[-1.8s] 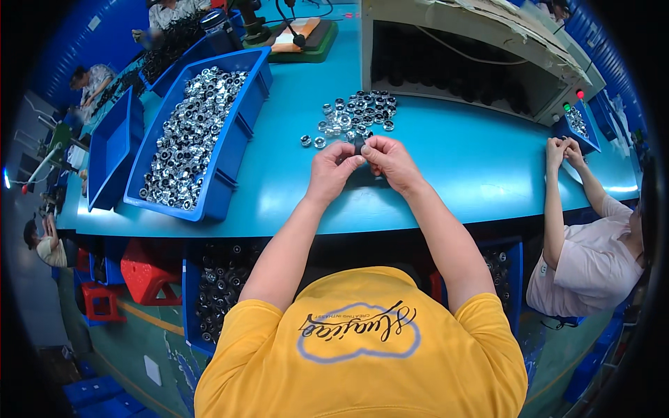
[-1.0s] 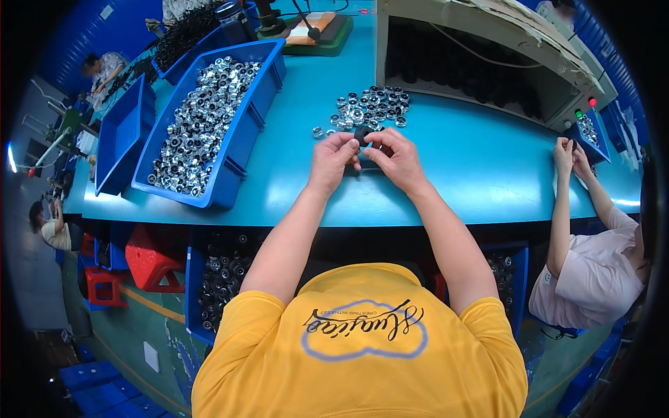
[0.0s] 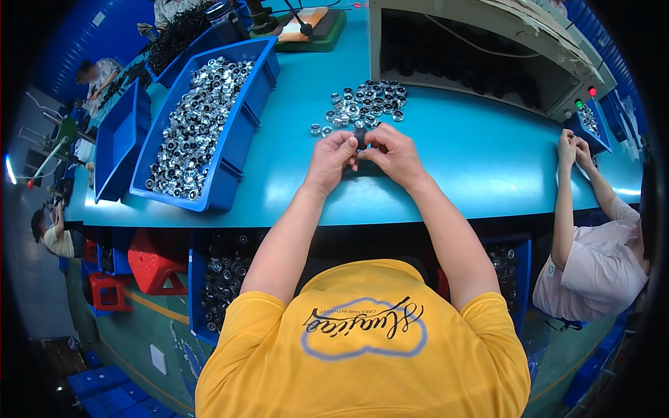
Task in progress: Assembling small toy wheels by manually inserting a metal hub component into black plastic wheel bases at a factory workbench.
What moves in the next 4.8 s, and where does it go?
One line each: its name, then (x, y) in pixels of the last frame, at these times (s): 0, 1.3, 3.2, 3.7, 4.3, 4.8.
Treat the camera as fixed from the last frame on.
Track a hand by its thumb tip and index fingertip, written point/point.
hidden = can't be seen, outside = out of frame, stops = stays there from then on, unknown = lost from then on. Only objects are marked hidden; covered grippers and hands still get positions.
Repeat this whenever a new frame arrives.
chrome wheel hub: hidden (383, 139) (361, 140) (361, 142) (361, 144) (366, 141)
left hand: (353, 138)/(358, 141) (344, 132)/(353, 133) (359, 142)/(357, 136) (361, 142)/(361, 136) (359, 143)/(359, 136) (362, 144)/(364, 128)
right hand: (360, 154)/(368, 146) (386, 130)/(389, 124) (364, 147)/(365, 130) (365, 146)/(367, 133) (366, 147)/(367, 137) (369, 142)/(370, 134)

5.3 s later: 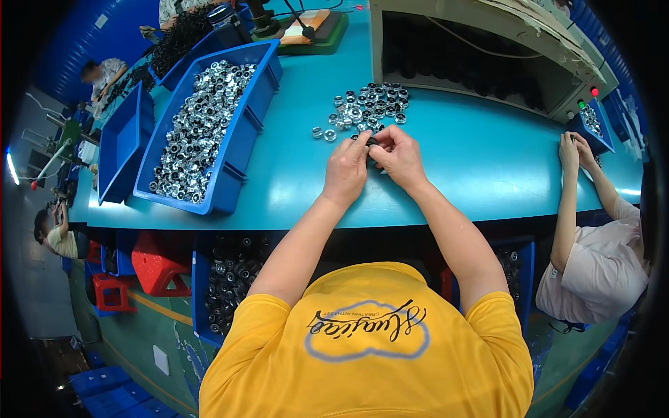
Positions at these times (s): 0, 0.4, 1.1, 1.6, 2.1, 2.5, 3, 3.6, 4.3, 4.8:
black toy tire: (371, 143) (370, 147) (370, 150) (366, 142) (370, 151) (373, 151) (367, 145) (271, 158) (266, 167) (266, 167)
chrome wheel hub: (370, 146) (372, 148) (371, 151) (366, 142) (372, 152) (374, 152) (368, 145) (319, 154) (266, 166) (266, 166)
left hand: (366, 151)/(370, 133) (373, 160)/(373, 132) (372, 161)/(372, 137) (373, 157)/(366, 130) (373, 161)/(376, 140) (374, 162)/(378, 140) (373, 158)/(367, 133) (281, 165)/(266, 147) (359, 171)/(364, 153) (359, 169)/(366, 158)
right hand: (372, 147)/(375, 142) (373, 146)/(374, 140) (372, 150)/(372, 143) (377, 141)/(370, 137) (377, 151)/(371, 142) (377, 153)/(373, 143) (378, 145)/(370, 138) (406, 116)/(404, 113) (419, 81)/(424, 67) (415, 79)/(417, 73)

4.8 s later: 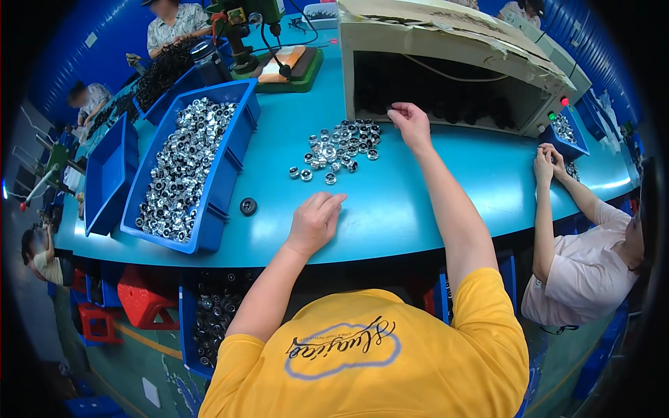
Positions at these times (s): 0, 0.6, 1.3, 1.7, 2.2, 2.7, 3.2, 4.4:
chrome wheel hub: (372, 155) (372, 155) (372, 155) (372, 155) (372, 155) (372, 155) (373, 153) (340, 184)
left hand: (335, 207)/(342, 196) (334, 186)/(331, 181) (328, 184)/(330, 182) (333, 186)/(336, 190) (335, 191)/(331, 189) (340, 194)/(335, 192) (333, 187)/(330, 189) (335, 188)/(334, 181)
right hand: (387, 114)/(389, 107) (334, 182)/(335, 178) (334, 185)/(337, 184) (339, 185)/(341, 187) (335, 185)/(336, 188) (337, 186)/(340, 189) (372, 159)/(376, 147) (340, 190)/(342, 181)

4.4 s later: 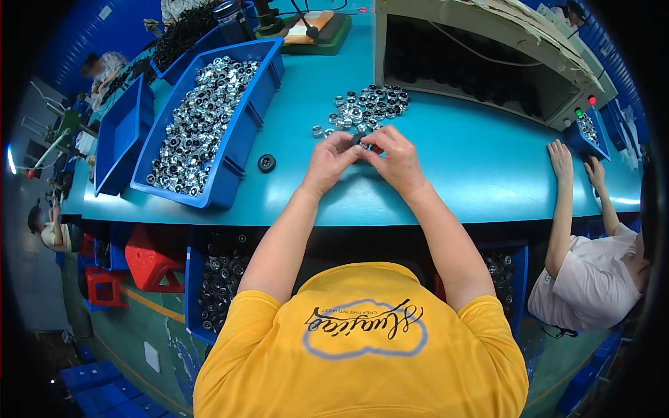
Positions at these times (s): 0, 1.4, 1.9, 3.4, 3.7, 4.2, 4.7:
left hand: (359, 148)/(358, 142) (352, 140)/(356, 134) (361, 145)/(361, 132) (365, 155)/(369, 138) (363, 148)/(364, 130) (360, 147)/(363, 132) (351, 138)/(357, 131)
right hand: (364, 152)/(367, 142) (359, 141)/(362, 139) (365, 141)/(368, 139) (368, 144)/(372, 140) (371, 140)/(369, 137) (369, 144)/(366, 139) (363, 145)/(360, 135)

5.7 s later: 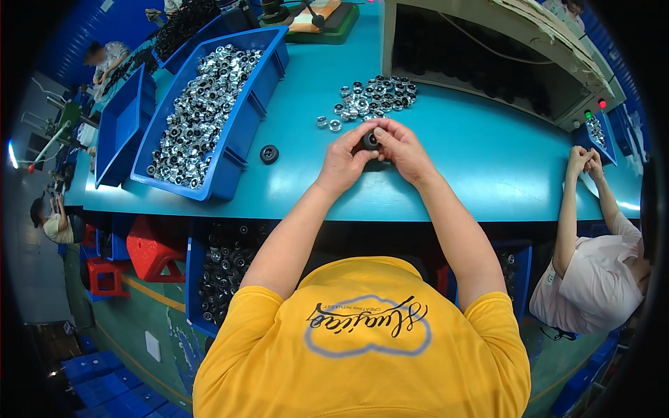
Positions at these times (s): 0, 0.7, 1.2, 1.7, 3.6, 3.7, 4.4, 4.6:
black toy tire: (372, 140) (367, 138) (357, 135) (361, 138) (272, 134) stops
black toy tire: hidden hidden hidden hidden hidden hidden (416, 68) (379, 96)
chrome wheel hub: (373, 139) (368, 137) (359, 134) (361, 138) (272, 134) stops
left hand: (372, 153)/(375, 125) (373, 152)/(370, 127) (369, 148)/(356, 125) (366, 150)/(361, 128) (320, 133)/(317, 124) (329, 135)/(327, 125) (364, 138)/(370, 131) (369, 133)/(366, 117)
right hand: (376, 133)/(368, 125) (379, 127)/(369, 124) (375, 143)/(371, 131) (368, 148)/(365, 140) (399, 118)/(397, 115) (402, 115)/(400, 112) (412, 69)/(420, 65) (374, 108)/(381, 109)

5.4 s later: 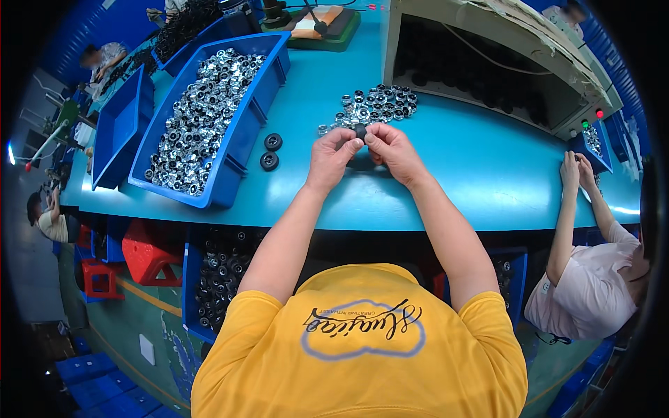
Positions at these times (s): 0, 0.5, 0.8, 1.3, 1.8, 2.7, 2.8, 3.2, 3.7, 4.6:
right hand: (364, 135)/(363, 142) (360, 146)/(365, 146) (372, 134)/(371, 142) (367, 137)/(370, 145) (364, 146)/(368, 143) (360, 151)/(360, 138) (363, 149)/(366, 139) (362, 147)/(366, 145) (384, 132)/(386, 124) (374, 128)/(372, 125)

